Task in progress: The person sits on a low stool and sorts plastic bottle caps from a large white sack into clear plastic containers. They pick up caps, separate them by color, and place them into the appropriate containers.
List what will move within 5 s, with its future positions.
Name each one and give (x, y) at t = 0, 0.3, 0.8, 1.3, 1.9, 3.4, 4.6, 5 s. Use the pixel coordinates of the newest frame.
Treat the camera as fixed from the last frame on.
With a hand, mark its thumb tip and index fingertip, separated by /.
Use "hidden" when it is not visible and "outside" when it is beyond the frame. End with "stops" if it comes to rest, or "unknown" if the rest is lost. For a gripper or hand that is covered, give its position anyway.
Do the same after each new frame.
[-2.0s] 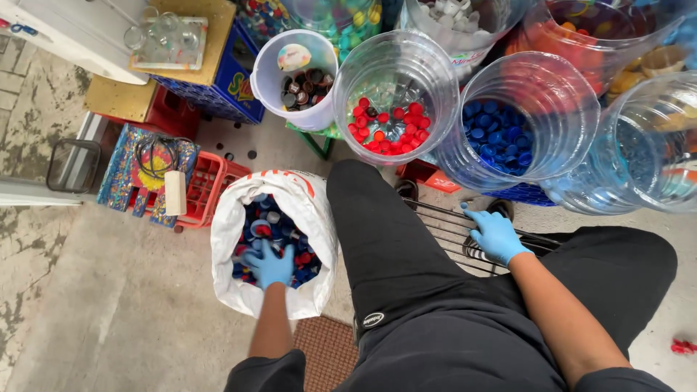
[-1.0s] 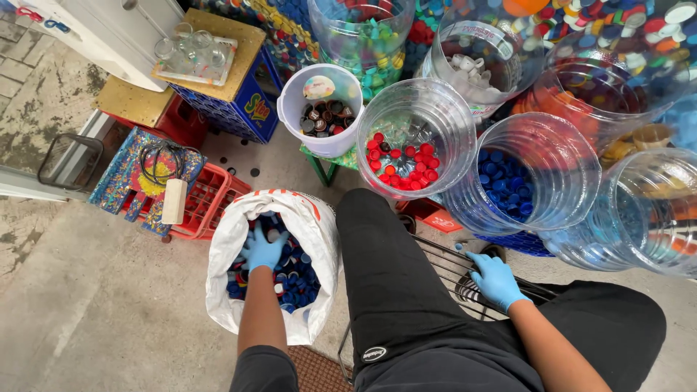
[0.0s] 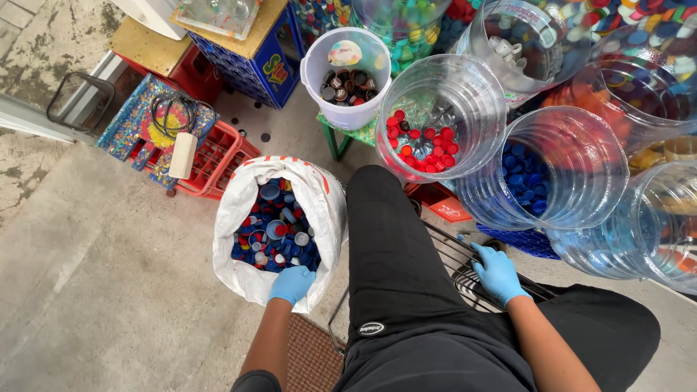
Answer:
left hand: (315, 273)/(309, 279) (318, 268)/(310, 253) (313, 250)/(302, 239) (283, 210)/(262, 192) (304, 215)/(288, 202) (286, 199)/(282, 203) (314, 270)/(307, 266) (321, 260)/(315, 256)

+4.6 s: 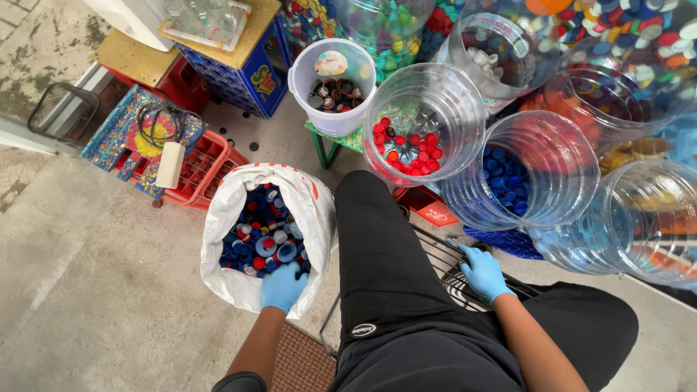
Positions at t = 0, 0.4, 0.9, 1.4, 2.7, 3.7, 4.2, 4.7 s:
red bottle cap: hidden hidden hidden hidden (259, 240) (257, 240) (248, 236) (272, 217)
white bottle cap: hidden hidden hidden hidden (271, 220) (271, 219) (263, 212) (320, 206)
blue bottle cap: hidden hidden hidden hidden (270, 230) (270, 230) (262, 224) (288, 206)
left hand: (305, 273)/(297, 270) (311, 263)/(305, 260) (301, 246)/(299, 248) (298, 231)/(291, 239) (297, 237)/(277, 210) (298, 239)/(280, 210) (293, 232)/(273, 202) (319, 219)/(304, 183)

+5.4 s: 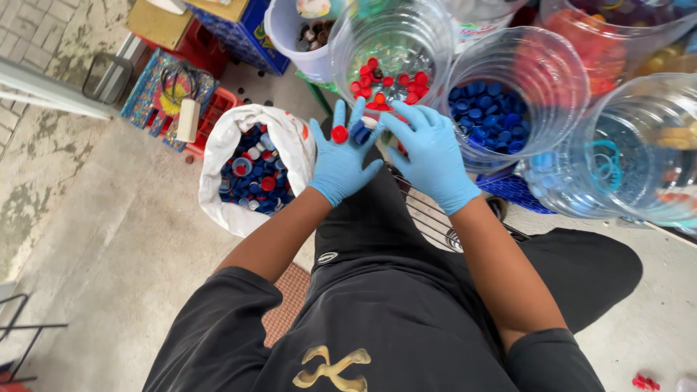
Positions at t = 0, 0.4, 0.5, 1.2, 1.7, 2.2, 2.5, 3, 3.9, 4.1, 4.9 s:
red bottle cap: (340, 134) (391, 141) (402, 142) (426, 139) (425, 139) (430, 140) (427, 147) hidden hidden hidden hidden
white bottle cap: (369, 122) (398, 129) (405, 131) (458, 144) (458, 143) (462, 145) (460, 146) (456, 147) (468, 163) (468, 163) (465, 170)
blue bottle cap: (359, 133) (410, 150) (420, 151) (565, 94) (578, 73) hidden hidden hidden hidden hidden hidden
blue bottle cap: hidden hidden hidden (447, 149) (446, 149) (450, 149) (448, 150) (444, 151) (456, 168) (455, 168) (452, 175)
left hand: (381, 164)/(382, 124) (419, 180)/(423, 145) (426, 182)/(432, 146) (445, 185)/(477, 148) (445, 183)/(480, 147) (445, 185)/(476, 150) (447, 185)/(448, 150) (441, 188)/(475, 150) (451, 203)/(488, 171) (451, 204)/(488, 170) (447, 208)/(484, 178)
right hand: (390, 150)/(379, 115) (420, 158)/(411, 132) (428, 159)/(422, 135) (567, 93)/(574, 67) (583, 66)/(605, 21) (490, 122)/(490, 91) (426, 151)/(422, 134) (438, 37)/outside (496, 140)/(455, 136) (497, 138)/(457, 136) (490, 144)/(451, 144)

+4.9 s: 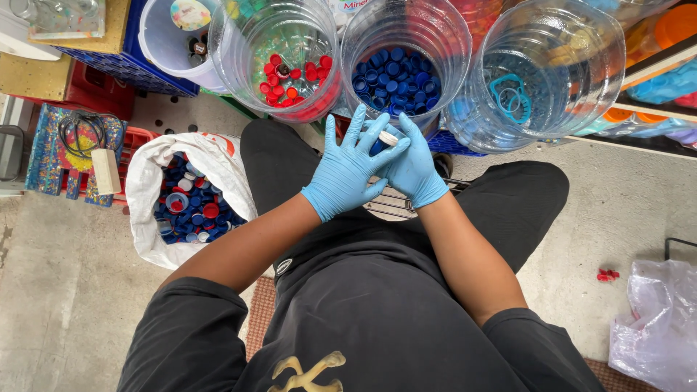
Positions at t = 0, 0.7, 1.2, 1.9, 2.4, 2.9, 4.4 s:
blue bottle cap: (378, 147) (381, 150) (386, 167) hidden hidden (404, 83) hidden
blue bottle cap: hidden (383, 173) (383, 184) (394, 173) (396, 164) (398, 156) hidden
left hand: (384, 180)/(406, 141) (384, 184)/(407, 144) (376, 49)/outside (402, 139)/(433, 89) (398, 172)/(398, 167) (400, 99)/(404, 87) (255, 120)/(232, 85)
right hand: (398, 108)/(364, 118) (400, 117)/(371, 127) (397, 140)/(370, 153) (415, 132)/(388, 139) (419, 133)/(388, 135) (419, 133)/(387, 137) (417, 134)/(394, 137)

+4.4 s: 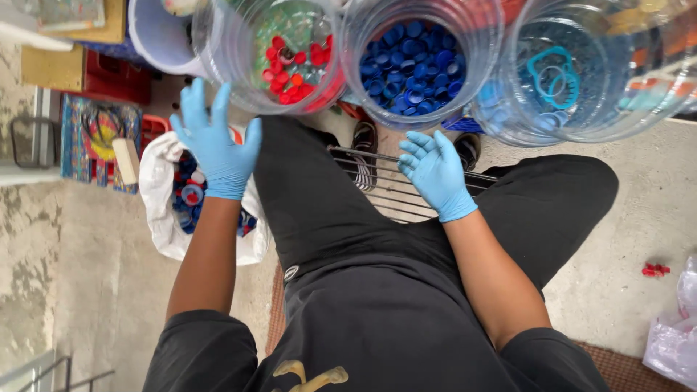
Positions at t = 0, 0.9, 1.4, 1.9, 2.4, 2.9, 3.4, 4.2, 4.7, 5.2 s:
white cap with red center: hidden hidden hidden hidden hidden hidden hidden (233, 190) (368, 146) (380, 156)
white bottle cap: hidden hidden hidden hidden hidden hidden hidden hidden (377, 166) (388, 177)
black bottle cap: hidden hidden hidden hidden hidden hidden hidden (229, 181) (362, 135) (376, 145)
left hand: (257, 124)/(229, 89) (258, 199)/(240, 191) (255, 199)/(242, 190) (245, 198)/(240, 186) (223, 197)/(211, 191) (207, 200)/(196, 195) (214, 202)/(205, 195) (230, 161)/(229, 165) (359, 114)/(356, 120) (378, 128)/(375, 134)
right hand: (436, 132)/(410, 135) (433, 132)/(421, 135) (433, 141)/(423, 145) (434, 141)/(425, 144) (424, 135)/(413, 138) (434, 129)/(420, 129) (434, 129)/(420, 128) (383, 151)/(369, 149) (371, 170)/(378, 167) (400, 188)/(405, 171)

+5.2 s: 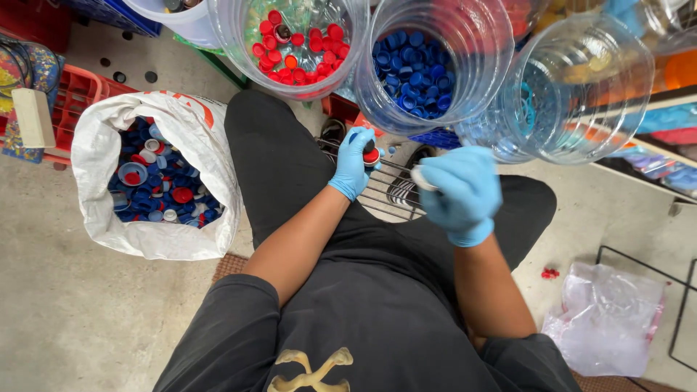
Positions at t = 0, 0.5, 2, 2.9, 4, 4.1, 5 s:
white cap with red center: (371, 157) (370, 154) (375, 158) (391, 171) (390, 168) (393, 170) (397, 179)
left hand: (374, 129)/(369, 135) (376, 127)/(373, 133) (375, 122)/(381, 140) (395, 127)/(412, 141) (390, 126)/(401, 146) (391, 128)/(401, 147) (402, 127)/(418, 151)

